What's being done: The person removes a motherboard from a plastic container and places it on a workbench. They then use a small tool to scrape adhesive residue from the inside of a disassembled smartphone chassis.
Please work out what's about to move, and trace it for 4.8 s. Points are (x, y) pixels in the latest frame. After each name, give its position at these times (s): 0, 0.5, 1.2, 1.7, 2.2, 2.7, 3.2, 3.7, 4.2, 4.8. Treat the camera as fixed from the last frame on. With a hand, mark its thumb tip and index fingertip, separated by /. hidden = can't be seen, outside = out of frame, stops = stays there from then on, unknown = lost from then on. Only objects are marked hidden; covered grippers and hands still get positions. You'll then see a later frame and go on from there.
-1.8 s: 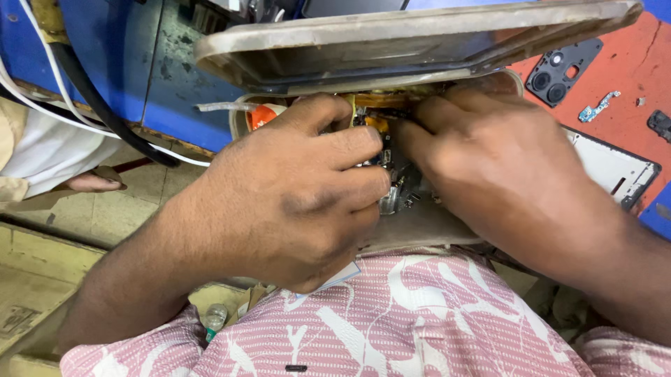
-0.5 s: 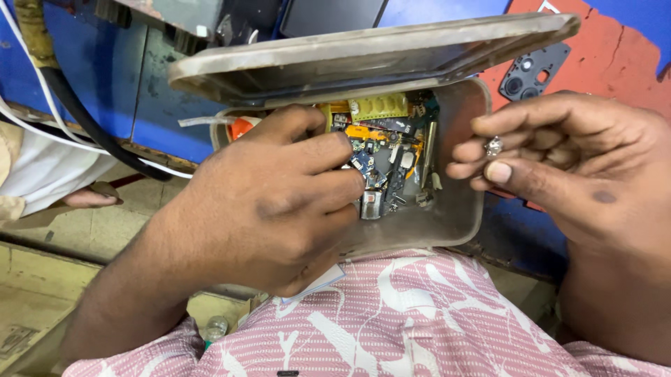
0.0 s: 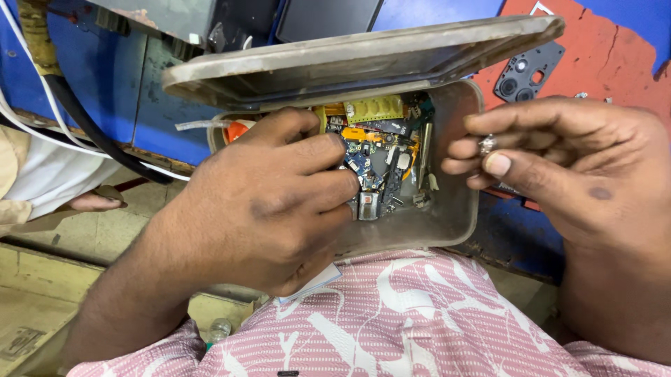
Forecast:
left hand: (327, 249)/(320, 226) (330, 248)/(322, 225) (336, 243)/(327, 220) (329, 249)/(324, 220) (332, 250)/(313, 228) (331, 250)/(316, 224) (328, 241)/(316, 223) (333, 233)/(305, 233) (340, 237)/(321, 224) (334, 242)/(317, 224)
right hand: (503, 157)/(487, 128) (442, 223)/(422, 193) (445, 227)/(402, 184) (431, 199)/(395, 168) (433, 222)/(407, 204) (431, 205)/(391, 169) (441, 230)/(398, 207) (440, 220)/(413, 204) (456, 221)/(432, 206) (445, 218)/(428, 194)

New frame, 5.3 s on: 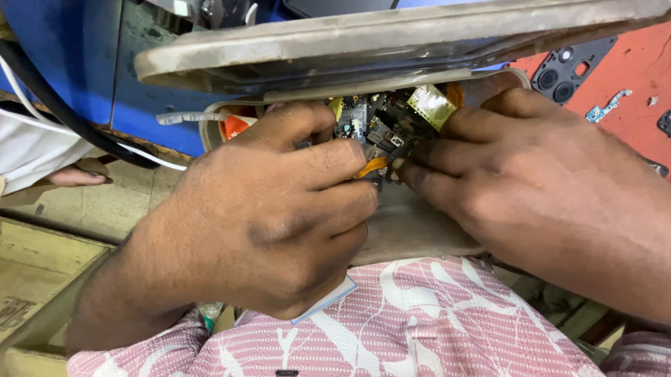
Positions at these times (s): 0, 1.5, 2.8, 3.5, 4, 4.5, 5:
translucent plastic container with hinged lid: (372, 142) (357, 139) stops
bunch of small packets and paper cards: (329, 296) (313, 287) stops
small white plastic case: hidden hidden hidden (368, 177) (378, 132) (418, 92) (437, 96)
left hand: (341, 253)/(324, 233) (322, 258)/(300, 230) (321, 258)/(303, 226) (319, 262)/(286, 232) (328, 257)/(291, 236) (323, 255)/(291, 233) (317, 263)/(288, 233)
right hand: (466, 206)/(423, 170) (418, 212)/(409, 190) (412, 231)/(378, 209) (405, 232)/(356, 200) (401, 246)/(387, 233) (442, 191)/(413, 160) (412, 218)/(401, 195)

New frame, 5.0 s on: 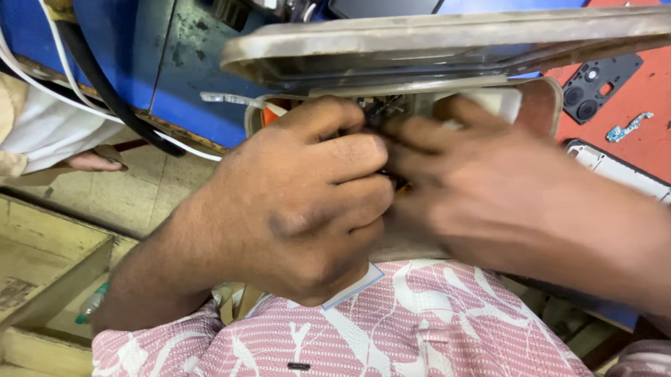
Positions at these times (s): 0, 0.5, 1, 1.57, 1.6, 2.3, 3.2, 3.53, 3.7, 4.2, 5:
translucent plastic container with hinged lid: (407, 145) (403, 141) (400, 142) (399, 143) (399, 143) (397, 143) (409, 147) (406, 147) (407, 148) (402, 149) (390, 136)
bunch of small packets and paper cards: (356, 283) (353, 279) (351, 278) (350, 280) (350, 280) (345, 280) (352, 281) (353, 282) (349, 284) (348, 284) (351, 254)
orange flex cable with yellow tag: hidden (377, 136) (374, 140) (434, 115) (434, 115) (430, 140) (440, 137) (458, 129) (457, 145) (453, 199) (397, 169)
small white plastic case: (482, 107) (466, 100) (469, 112) stops
black flex cable strip: hidden hidden hidden hidden hidden hidden (375, 138) (375, 138) (375, 138) (375, 138) (509, 162)
left hand: (357, 257)/(335, 225) (356, 257)/(337, 219) (343, 252)/(327, 221) (342, 261)/(323, 224) (340, 262)/(322, 224) (338, 252)/(328, 220) (340, 258)/(319, 229) (338, 263)/(318, 228) (336, 264)/(311, 231) (330, 269)/(304, 230) (353, 219)/(327, 204)
right hand: (439, 224)/(429, 201) (464, 202)/(450, 172) (441, 225)/(434, 185) (461, 207)/(426, 166) (462, 210)/(428, 169) (463, 219)/(427, 181) (430, 227)/(416, 199) (469, 228)/(441, 196) (470, 217)/(433, 168) (476, 164)/(455, 136) (505, 216)/(499, 217)

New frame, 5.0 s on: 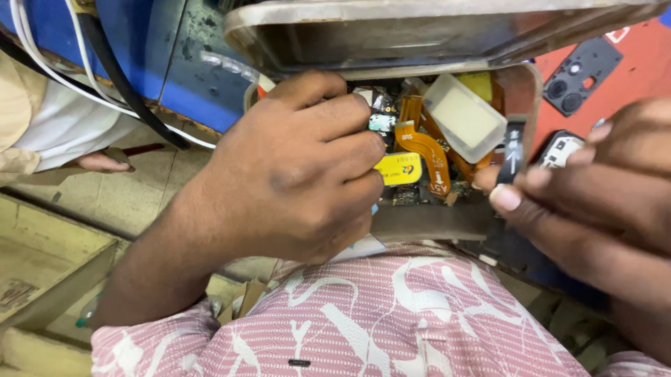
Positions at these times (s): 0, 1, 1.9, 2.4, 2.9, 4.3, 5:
translucent plastic container with hinged lid: (398, 131) (385, 125) (373, 154) (370, 163) (280, 182) outside outside
bunch of small packets and paper cards: (359, 243) (340, 176) hidden hidden hidden hidden hidden
black flex cable strip: (511, 154) (413, 125) hidden hidden hidden hidden hidden
left hand: (360, 210)/(338, 193) (294, 197)/(311, 162) (226, 283)/(242, 233) (270, 206)/(235, 115) (198, 247)/(156, 126) outside outside
right hand: (504, 210)/(500, 209) (452, 141)/(445, 120) (530, 179)/(513, 162) (474, 239)/(533, 126) (421, 298)/(471, 209) (454, 238)/(441, 220) (427, 194)/(408, 181)

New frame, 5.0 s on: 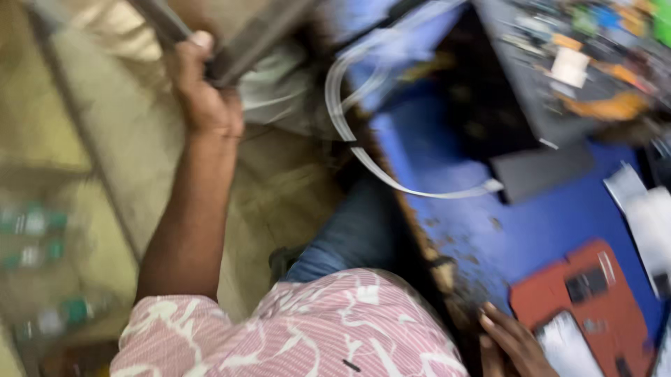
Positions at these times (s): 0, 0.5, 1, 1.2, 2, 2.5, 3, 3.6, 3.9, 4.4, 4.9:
smartphone chassis: (566, 343) (566, 343) (566, 343) (566, 343) (566, 343) (596, 319) (566, 315) (606, 318) (609, 326) (607, 330) (606, 336)
right hand: (479, 314)/(478, 298) (489, 295)/(484, 276) (505, 292)/(500, 272) (493, 284)/(483, 270) (569, 356)/(577, 360) outside outside outside (619, 312)/(636, 306) (591, 303)/(609, 302) (588, 306)/(605, 309)

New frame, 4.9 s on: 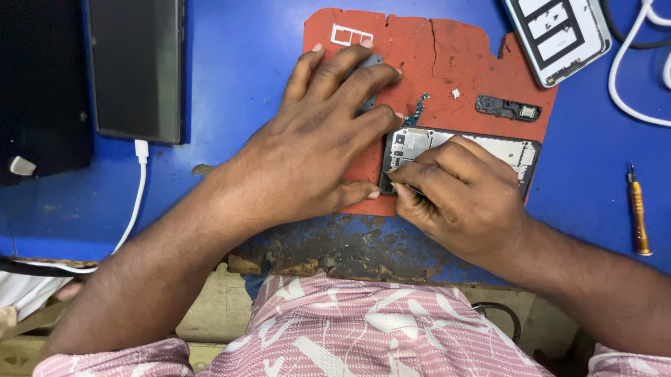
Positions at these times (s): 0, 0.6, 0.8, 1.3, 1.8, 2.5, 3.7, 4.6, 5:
smartphone chassis: (461, 165) (466, 163) (464, 162) (456, 162) (445, 160) stops
left hand: (373, 205)/(390, 121) (368, 176)/(393, 122) (376, 168)/(392, 124) (381, 156)/(393, 117) (393, 127)/(395, 109) (397, 121)/(398, 105) stops

